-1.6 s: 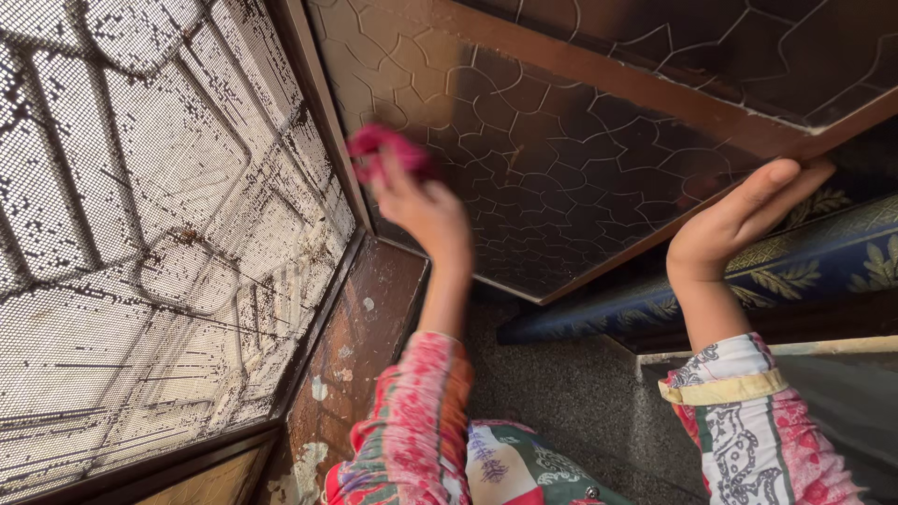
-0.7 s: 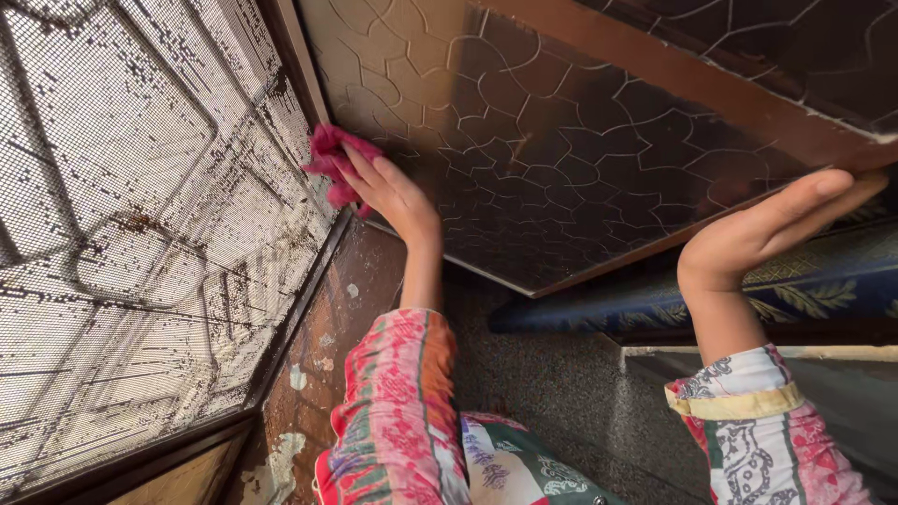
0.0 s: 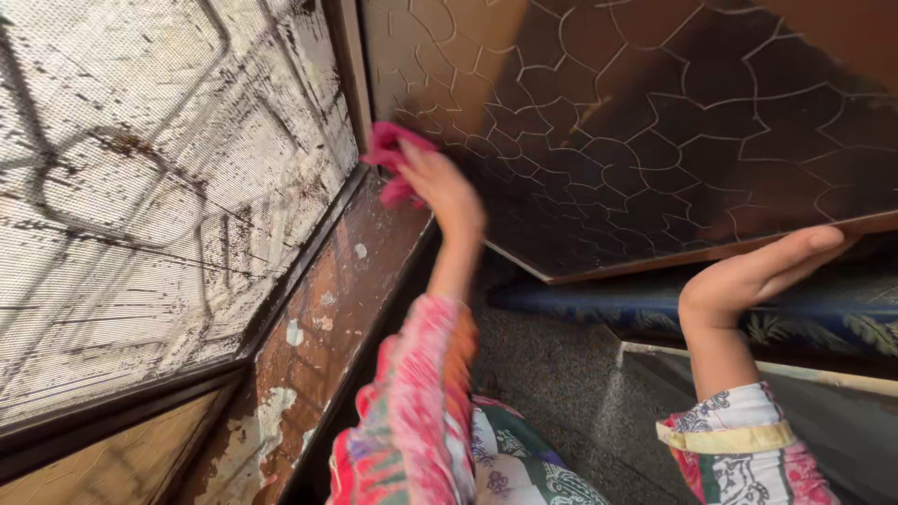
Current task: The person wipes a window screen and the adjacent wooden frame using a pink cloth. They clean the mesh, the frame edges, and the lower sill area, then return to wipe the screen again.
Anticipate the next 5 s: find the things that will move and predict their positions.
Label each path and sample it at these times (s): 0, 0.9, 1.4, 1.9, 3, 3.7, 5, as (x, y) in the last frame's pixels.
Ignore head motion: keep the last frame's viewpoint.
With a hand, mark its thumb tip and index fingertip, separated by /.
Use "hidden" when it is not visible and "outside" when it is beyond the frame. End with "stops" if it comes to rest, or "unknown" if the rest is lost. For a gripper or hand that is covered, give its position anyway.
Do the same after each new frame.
pink cloth: (394, 160) (547, 283) (517, 329) (498, 437) hidden outside outside
left hand: (439, 157)/(407, 143) (555, 262)/(538, 256) (492, 318)/(501, 301) (474, 416)/(466, 393) unknown
right hand: (820, 244)/(855, 231) (827, 230)/(867, 217) (764, 293)/(763, 281) (502, 456)/(482, 383) unknown

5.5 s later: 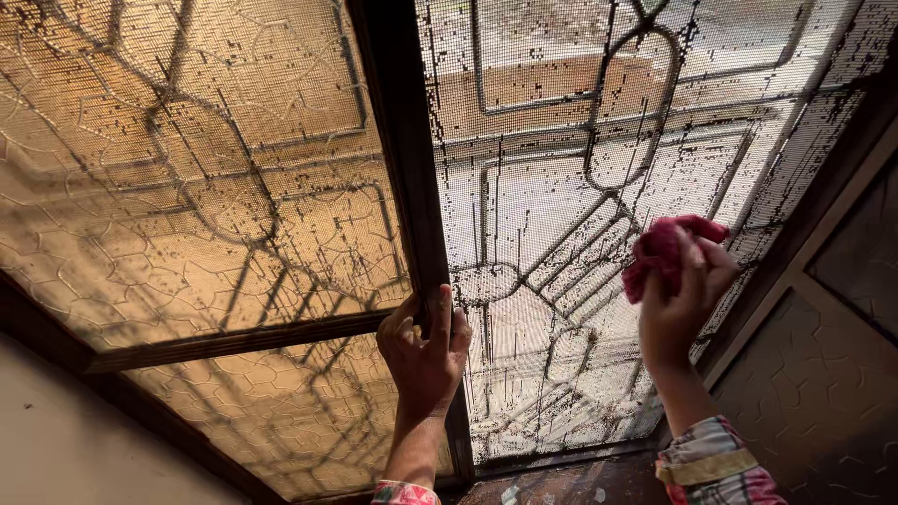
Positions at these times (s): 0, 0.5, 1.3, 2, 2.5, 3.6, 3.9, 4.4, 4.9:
pink cloth: (666, 254) (690, 247) (620, 311) (690, 282) (684, 277) (642, 261) (562, 299) (498, 308) (489, 244)
right hand: (652, 260)/(671, 239) (679, 254)/(700, 233) (615, 312)/(633, 292) (688, 291)/(710, 271) (676, 281)/(703, 266) (631, 262)/(654, 248) (551, 303)/(569, 278) (489, 338)/(481, 306) (470, 274)/(471, 242)

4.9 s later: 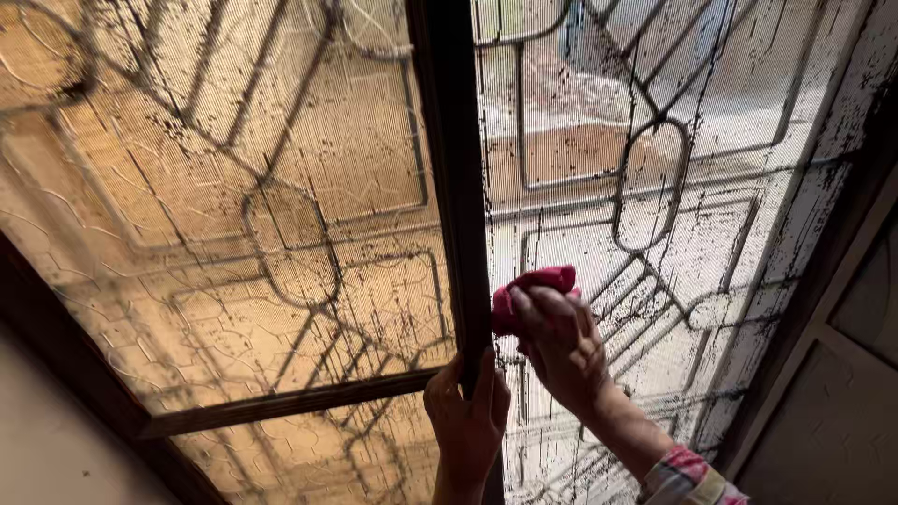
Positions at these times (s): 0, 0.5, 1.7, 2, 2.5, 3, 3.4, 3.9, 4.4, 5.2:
pink cloth: (533, 299) (540, 232) outside outside outside outside outside outside outside outside
left hand: (503, 378)/(488, 350) (503, 384)/(488, 357) (480, 66)/outside (465, 85)/outside (456, 100)/(486, 30) (461, 93)/(494, 39) (489, 96)/(511, 47) (493, 98)/(503, 53) (482, 124)/(499, 105) (482, 112)/(497, 94)
right hand: (516, 328)/(517, 297) (521, 274)/(531, 258) (511, 60)/(508, 3) outside outside outside outside outside outside outside

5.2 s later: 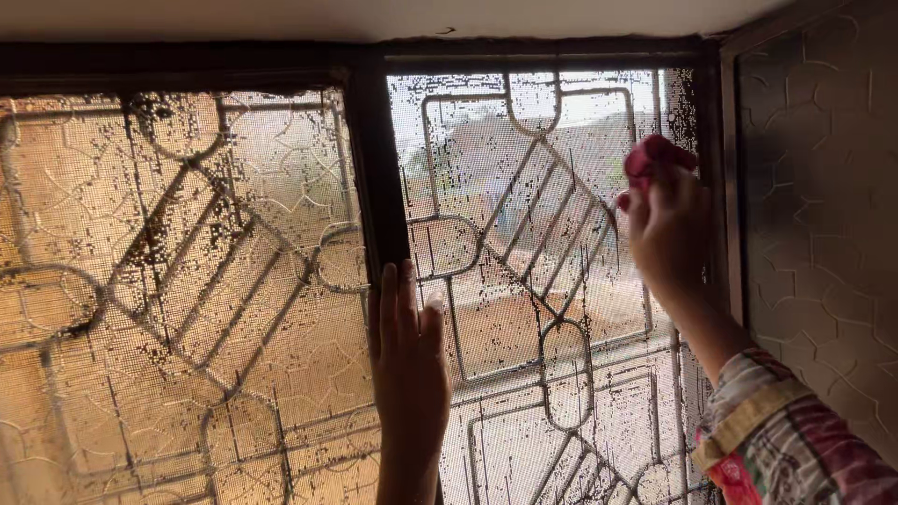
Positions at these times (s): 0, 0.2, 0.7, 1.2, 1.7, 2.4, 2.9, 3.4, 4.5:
pink cloth: (655, 168) (675, 189) (481, 252) (667, 222) (469, 310) (581, 276) (587, 303) (649, 320) (603, 350)
left hand: (423, 318)/(434, 304) (428, 315)/(430, 300) (430, 318)/(426, 293) (416, 325)/(418, 315) (425, 321)/(423, 320) (410, 321)/(424, 311) (416, 316)/(429, 307) (422, 315)/(434, 299) (475, 408)/(447, 357)
right hand: (634, 187)/(649, 167) (652, 199)/(670, 195) (485, 299)/(479, 259) (651, 236)/(665, 224) (472, 352)/(461, 322) (559, 312)/(578, 283) (573, 339)/(587, 301) (620, 341)/(642, 328) (579, 386)/(598, 359)

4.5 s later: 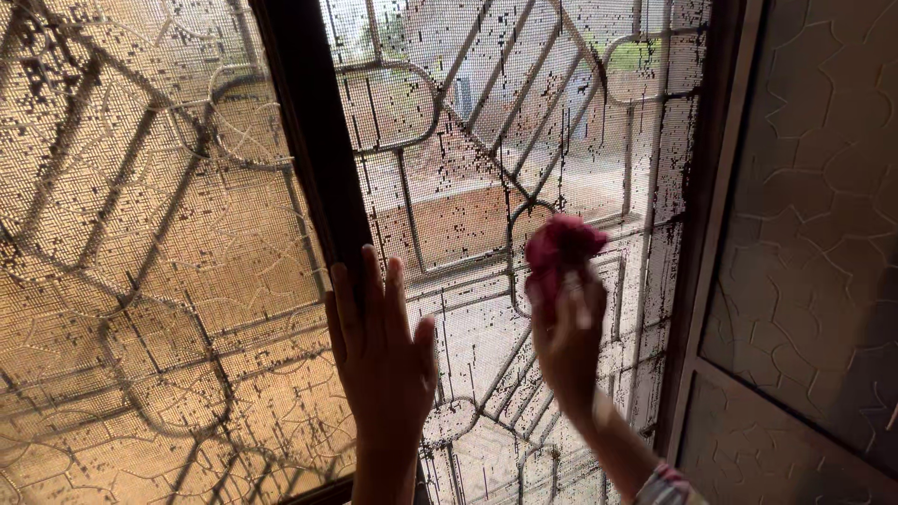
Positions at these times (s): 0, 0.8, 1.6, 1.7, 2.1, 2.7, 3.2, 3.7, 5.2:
pink cloth: (563, 251) (651, 284) (653, 285) (651, 295) (459, 396) (626, 334) (499, 392) (601, 370) (599, 425)
left hand: (424, 317)/(392, 263) (453, 397)/(409, 342) (424, 381)/(415, 343) (425, 384)/(415, 343) (425, 382)/(415, 342) (417, 385)/(411, 351) (418, 399)/(416, 360) (427, 411)/(425, 376) (412, 409)/(415, 385)
right hand: (536, 289)/(557, 261) (636, 292)/(645, 284) (638, 291)/(645, 288) (639, 300)/(641, 297) (453, 423)/(438, 404) (609, 345)/(611, 337) (491, 421)/(476, 408) (582, 388)/(602, 369) (583, 426)/(603, 414)

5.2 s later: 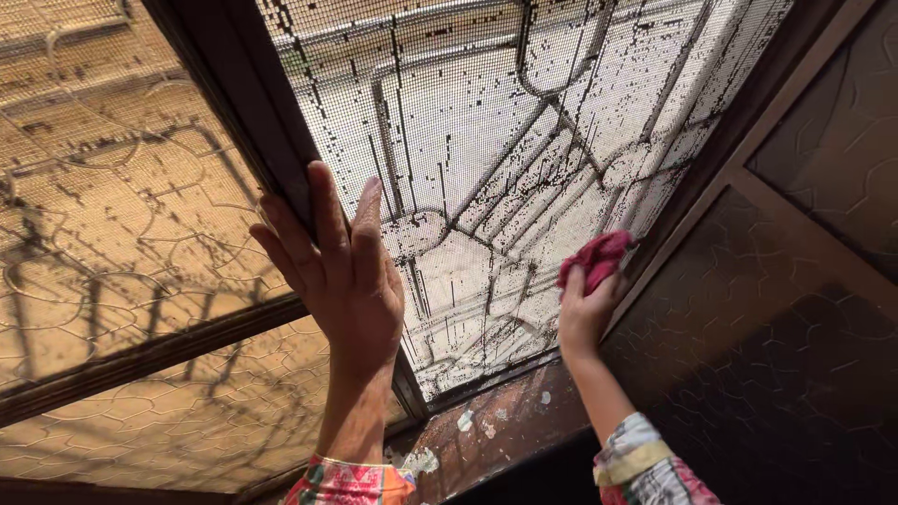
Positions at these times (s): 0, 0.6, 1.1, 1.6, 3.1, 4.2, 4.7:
pink cloth: (595, 261) (593, 252) (567, 266) (520, 285) (488, 292) (593, 254) (614, 233)
left hand: (368, 225)/(375, 192) (363, 222)/(361, 228) (371, 222)/(384, 200) (361, 215)/(369, 227) (388, 331)/(395, 303) (416, 329)/(394, 292) (406, 325)/(385, 295)
right hand: (577, 259)/(604, 249) (579, 259)/(602, 244) (554, 278)/(587, 263) (502, 292)/(538, 276) (480, 295)/(493, 290) (591, 253)/(614, 235) (602, 252)/(628, 230)

